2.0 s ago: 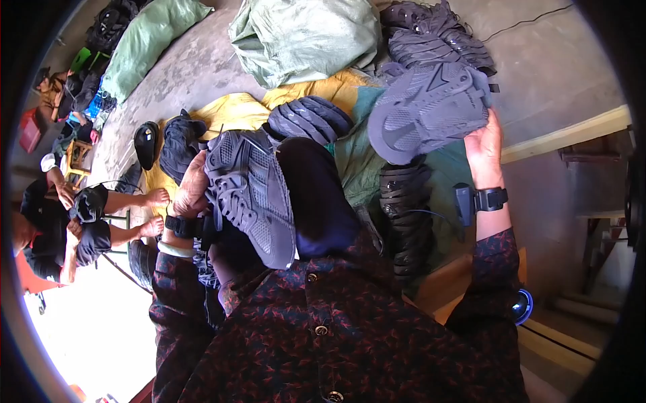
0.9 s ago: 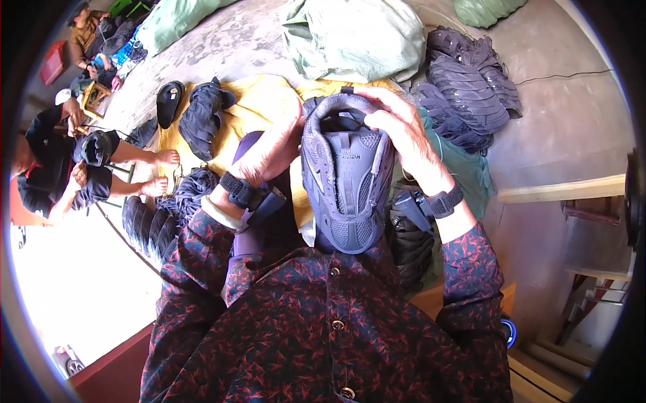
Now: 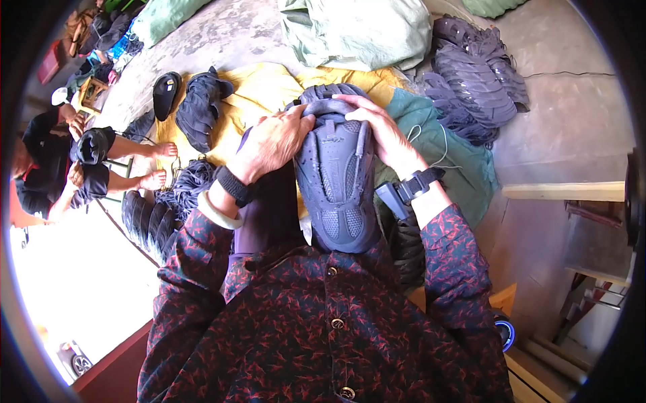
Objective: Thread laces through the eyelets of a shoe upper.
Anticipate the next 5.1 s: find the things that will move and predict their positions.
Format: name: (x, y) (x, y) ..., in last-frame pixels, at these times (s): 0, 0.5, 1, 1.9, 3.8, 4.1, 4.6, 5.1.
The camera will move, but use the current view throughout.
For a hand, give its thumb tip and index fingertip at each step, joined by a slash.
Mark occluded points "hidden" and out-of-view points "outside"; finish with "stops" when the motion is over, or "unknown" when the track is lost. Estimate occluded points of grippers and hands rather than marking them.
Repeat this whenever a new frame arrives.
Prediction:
dark grey mesh shoe upper: (336, 176) (328, 179) (346, 179) (357, 176) (317, 163) stops
dark grey flat shoelace: hidden hidden hidden hidden (213, 178) (216, 192) (247, 176) (280, 200)
left hand: (312, 123)/(305, 117) (293, 113)/(292, 97) (332, 128)/(325, 123) (227, 186)/(219, 178) (286, 181)/(290, 171) (294, 221)/(294, 204) (259, 268)/(265, 263) (189, 244)/(191, 243)
right hand: (353, 117)/(332, 99) (338, 116)/(319, 107) (349, 112)/(334, 101) (355, 113)/(346, 103) (341, 137)/(317, 176) (323, 164)/(300, 190) (365, 147)/(364, 177) (524, 92)/(529, 105)

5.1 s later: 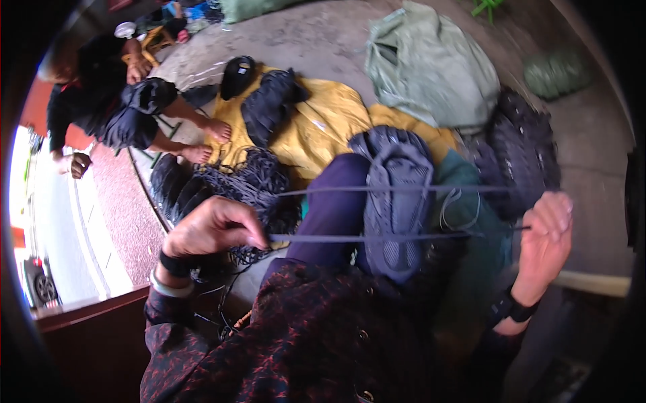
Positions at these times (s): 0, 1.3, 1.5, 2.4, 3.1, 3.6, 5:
dark grey flat shoelace: (394, 238) (437, 280) (424, 258) (395, 252) (428, 240) (402, 237) (394, 238)
left hand: (259, 243)/(260, 242) (278, 275)/(284, 273) (222, 227)/(223, 226) (212, 211)/(218, 208) (426, 240)/(431, 231) (375, 239)/(372, 234) (385, 235)/(374, 220)

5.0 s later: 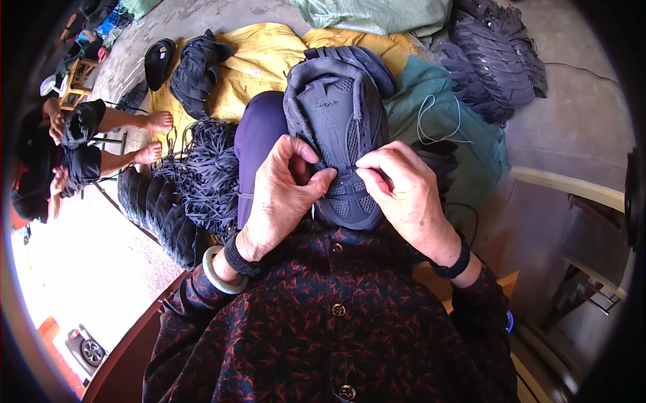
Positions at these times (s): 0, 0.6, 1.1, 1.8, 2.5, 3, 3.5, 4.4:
dark grey flat shoelace: (344, 176) (344, 177) (344, 175) (344, 178) (344, 178) (343, 172) (340, 167) (259, 174)
right hand: (366, 172)/(368, 166) (369, 174)/(369, 170) (371, 170)/(372, 165) (369, 175)/(372, 170) (361, 167)/(359, 157) (359, 170)/(357, 158) (421, 158)/(415, 157) unknown

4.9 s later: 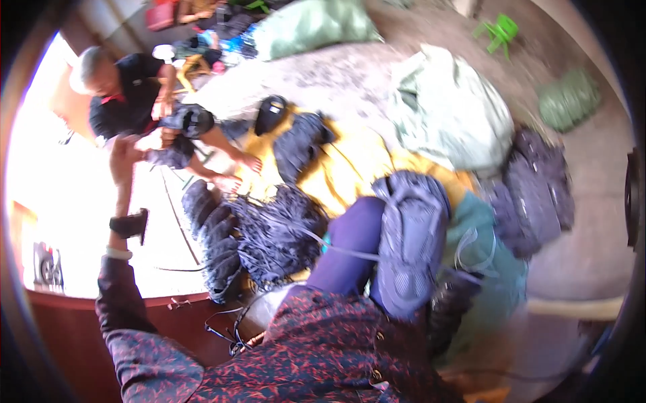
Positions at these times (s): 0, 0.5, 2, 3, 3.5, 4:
dark grey flat shoelace: (358, 255) hidden (464, 230) (446, 173) (462, 216) (447, 208)
left hand: (135, 142)/(136, 140) (399, 286)/(408, 268) (441, 271)/(461, 243) (438, 173)/(427, 194) (476, 178)/(474, 190) (495, 159)/(499, 171)

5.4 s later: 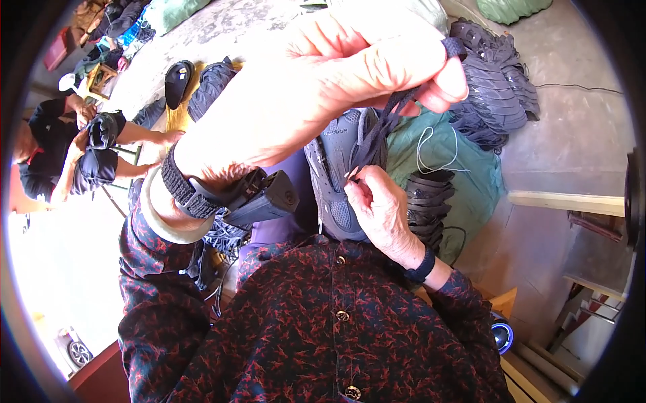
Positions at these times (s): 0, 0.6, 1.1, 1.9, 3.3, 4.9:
dark grey flat shoelace: (378, 131) (336, 186) (343, 187) (362, 188) (361, 185) (361, 192)
left hand: (420, 48)/(456, 72) (206, 149)/(209, 145) (311, 212)/(337, 187) (311, 217)/(345, 187) (346, 175)/(350, 168) (355, 187)/(355, 186)
right hand: (349, 185)/(355, 178) (352, 181)/(354, 182) (356, 177)/(357, 180) (520, 176)/(523, 175) (380, 181)/(376, 175) (371, 196)/(380, 200)

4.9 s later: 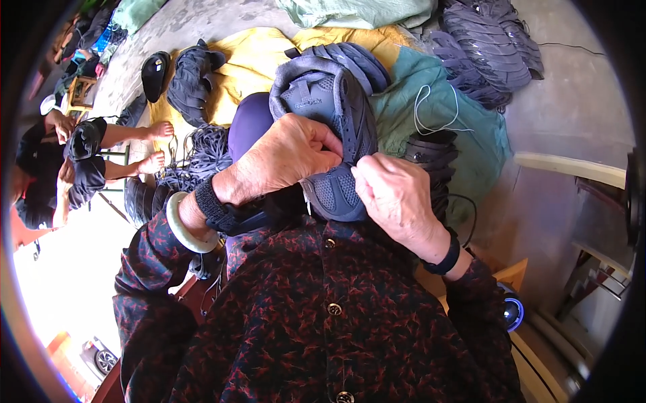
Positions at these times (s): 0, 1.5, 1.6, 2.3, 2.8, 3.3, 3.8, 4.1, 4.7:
dark grey flat shoelace: (345, 166) (341, 166) (342, 167) (322, 167) (330, 159) (322, 152) (331, 163) (333, 156) (329, 160)
left hand: (337, 161)/(339, 160) (333, 158)/(332, 158) (336, 159)/(331, 149) (169, 42)/(173, 32) (169, 120)/(171, 106) (281, 146)/(274, 127) (309, 156)/(296, 151) (307, 148)/(299, 145) (303, 149)/(295, 151)
right hand: (357, 170)/(369, 175) (347, 169)/(358, 172) (350, 171)/(363, 174) (354, 166)/(361, 170) (374, 157)/(369, 157) (365, 168)/(369, 161) (371, 175)/(369, 161) (368, 169)/(368, 156) (361, 168)/(362, 156)

